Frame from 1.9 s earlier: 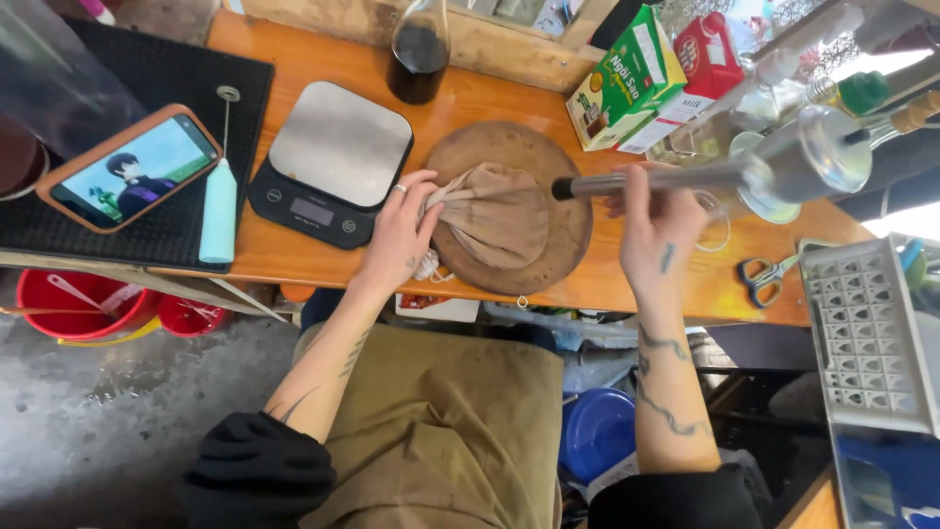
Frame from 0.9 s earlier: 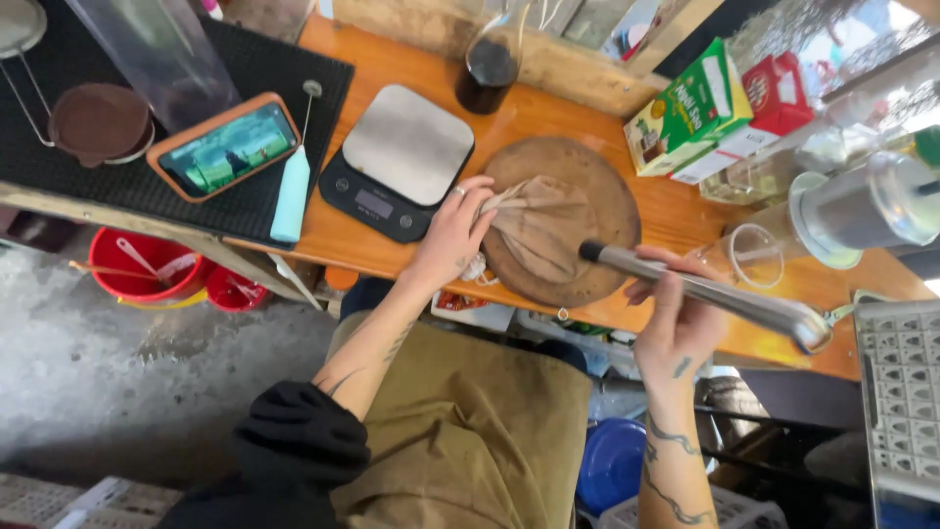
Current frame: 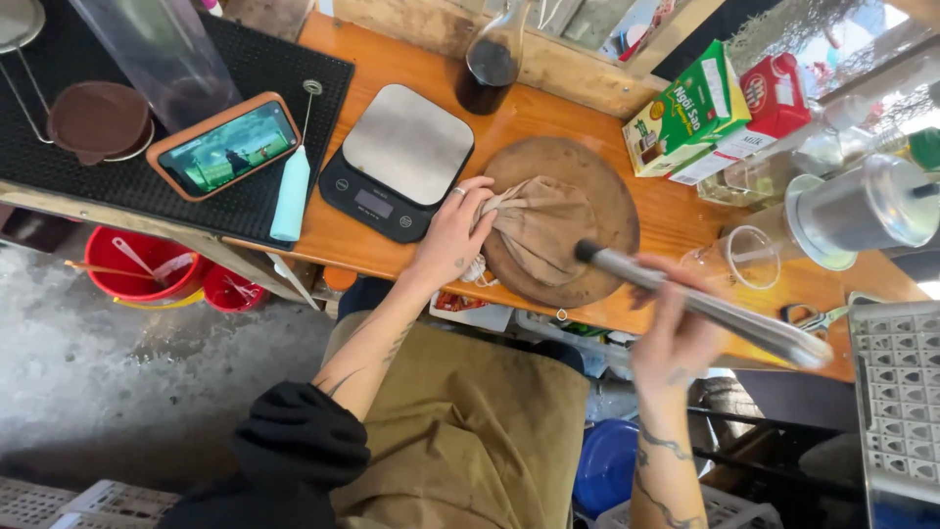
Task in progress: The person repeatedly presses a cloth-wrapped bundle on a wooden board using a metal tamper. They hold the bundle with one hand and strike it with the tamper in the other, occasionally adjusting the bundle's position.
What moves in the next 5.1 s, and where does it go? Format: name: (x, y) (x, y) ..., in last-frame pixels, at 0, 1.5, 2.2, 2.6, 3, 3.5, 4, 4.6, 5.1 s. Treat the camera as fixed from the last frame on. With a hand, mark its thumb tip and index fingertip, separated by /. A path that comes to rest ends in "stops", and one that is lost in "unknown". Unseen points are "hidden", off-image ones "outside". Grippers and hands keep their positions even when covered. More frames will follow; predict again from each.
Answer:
metal tamper with black tip: (696, 300) (608, 235) (595, 223) (579, 219) (627, 214) (620, 215) (596, 231) (612, 249) (625, 271)
right hand: (652, 271)/(645, 261) (578, 228)/(580, 220) (567, 213)/(570, 204) (556, 210)/(556, 203) (581, 203)/(581, 194) (584, 215)/(589, 210) (574, 227)/(578, 217) (591, 255)/(594, 247) (602, 263)/(601, 255)

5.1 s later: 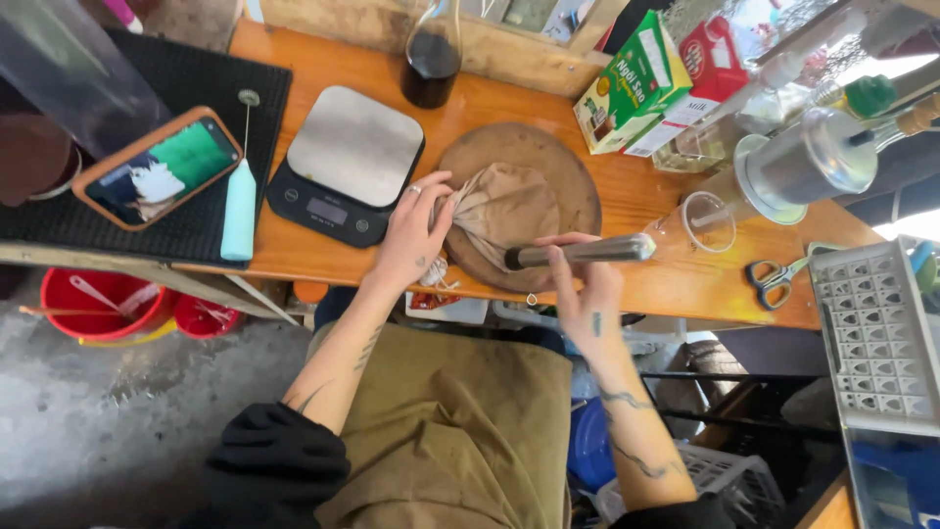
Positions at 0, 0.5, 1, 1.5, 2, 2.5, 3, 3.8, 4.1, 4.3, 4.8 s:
metal tamper with black tip: (579, 253) (596, 262) (622, 274) (675, 252) (637, 242) (617, 219) (619, 205) (641, 178) (645, 170) (640, 179) (627, 170)
right hand: (556, 247)/(555, 239) (594, 252)/(590, 247) (604, 254)/(602, 247) (627, 233)/(621, 230) (608, 232)/(605, 228) (600, 217)/(601, 216) (601, 197)/(604, 198) (614, 165)/(610, 168) (640, 154)/(628, 155) (677, 146)/(663, 148) (647, 143)/(645, 144)

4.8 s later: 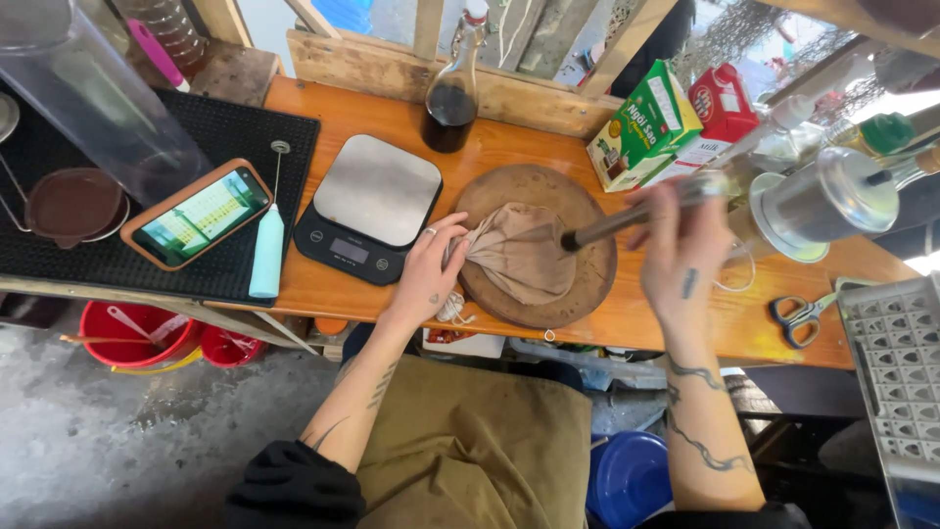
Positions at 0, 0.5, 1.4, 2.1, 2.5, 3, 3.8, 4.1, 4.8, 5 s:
metal tamper with black tip: (642, 212) (618, 211) (656, 170) (613, 201) (683, 212) (664, 235) (661, 227) (674, 202) (626, 211) (640, 209)
right hand: (661, 186)/(659, 186) (642, 194)/(642, 196) (657, 160)/(654, 163) (624, 185)/(626, 183) (690, 196)/(669, 204) (671, 214)/(674, 216) (661, 211)/(666, 211) (670, 195)/(672, 195) (640, 200)/(642, 202) (656, 192)/(661, 192)

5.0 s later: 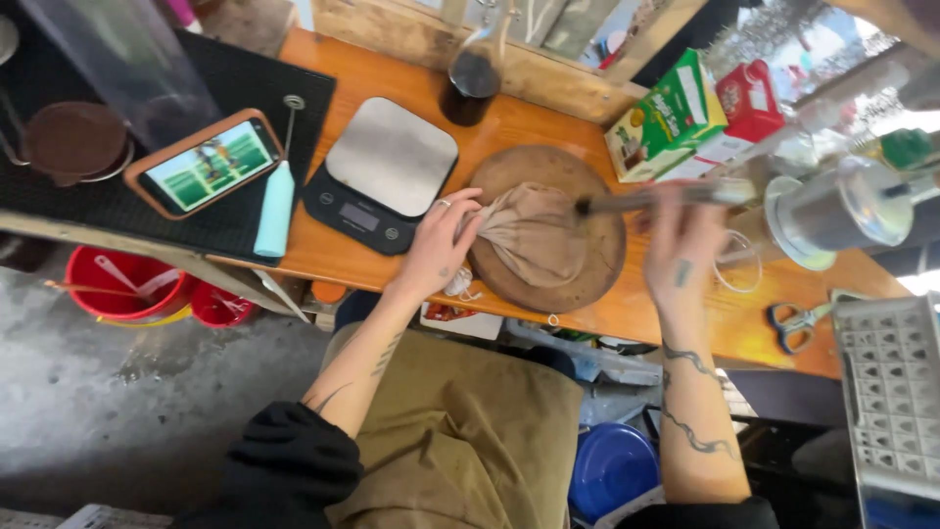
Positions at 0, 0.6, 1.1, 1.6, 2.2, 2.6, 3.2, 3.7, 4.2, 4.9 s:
metal tamper with black tip: (662, 198) (653, 204) (658, 224) (678, 233) (650, 230) (677, 216) (693, 205) (709, 239) (683, 259) (645, 270)
right hand: (681, 182)/(686, 182) (671, 187)/(663, 193) (692, 204)/(688, 211) (696, 217)/(695, 218) (662, 214)/(660, 218) (677, 202)/(680, 207) (673, 196)/(671, 199) (691, 223)/(678, 231) (687, 239)/(686, 257) (650, 262)/(651, 261)

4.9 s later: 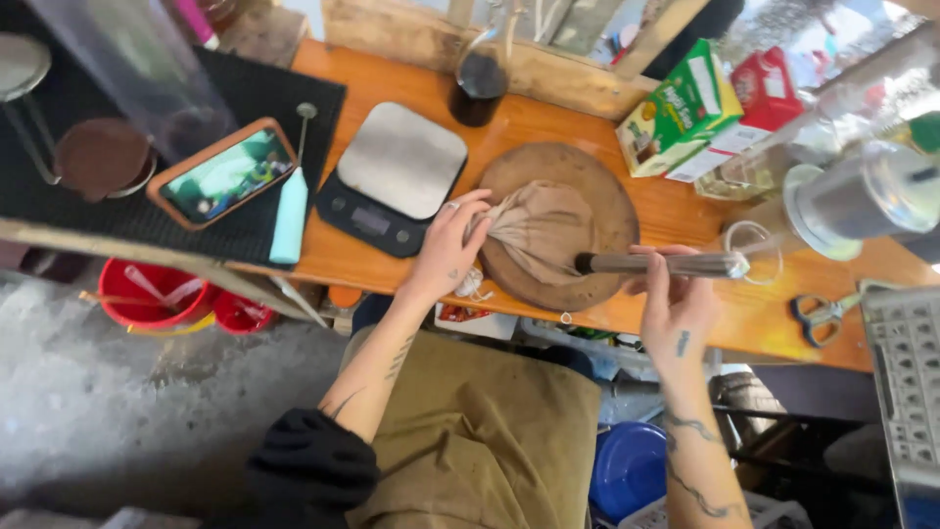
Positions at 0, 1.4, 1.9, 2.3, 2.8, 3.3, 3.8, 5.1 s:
metal tamper with black tip: (660, 264) (670, 264) (643, 245) (710, 245) (697, 215) (662, 217) (655, 215) (506, 413)
right hand: (664, 257)/(665, 255) (658, 250)/(655, 246) (651, 239)/(649, 240) (679, 232)/(672, 232) (681, 210)/(677, 208) (657, 202)/(655, 204) (650, 208)/(655, 211) (530, 389)/(516, 401)

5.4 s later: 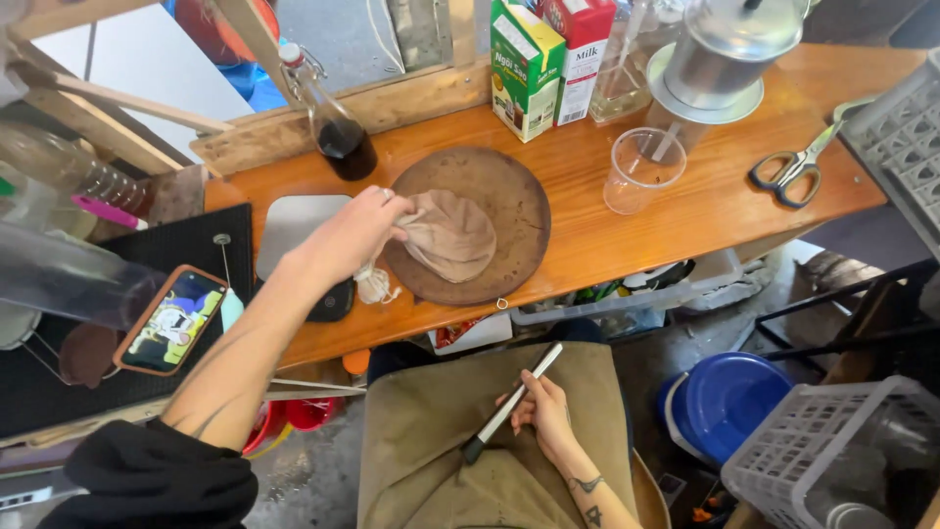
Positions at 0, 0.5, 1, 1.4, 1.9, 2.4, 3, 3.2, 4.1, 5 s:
metal tamper with black tip: (513, 403) (515, 401) (517, 398) (516, 397) (515, 396) (514, 397) (514, 398) (513, 397) (531, 381) (521, 401)
brown cloth-wrapped bundle: (445, 235) (441, 243) (452, 241) (456, 244) (460, 244) (451, 249) (455, 248) (453, 249) (453, 247) (462, 219)
left hand: (393, 233)/(410, 211) (413, 259)/(409, 250) (431, 250)/(417, 244) (442, 247)/(427, 244) (451, 245)/(430, 243) (421, 270)/(403, 268) (412, 258)/(411, 256) (433, 263)/(434, 246) (418, 246)/(417, 246) (477, 198)/(467, 201)

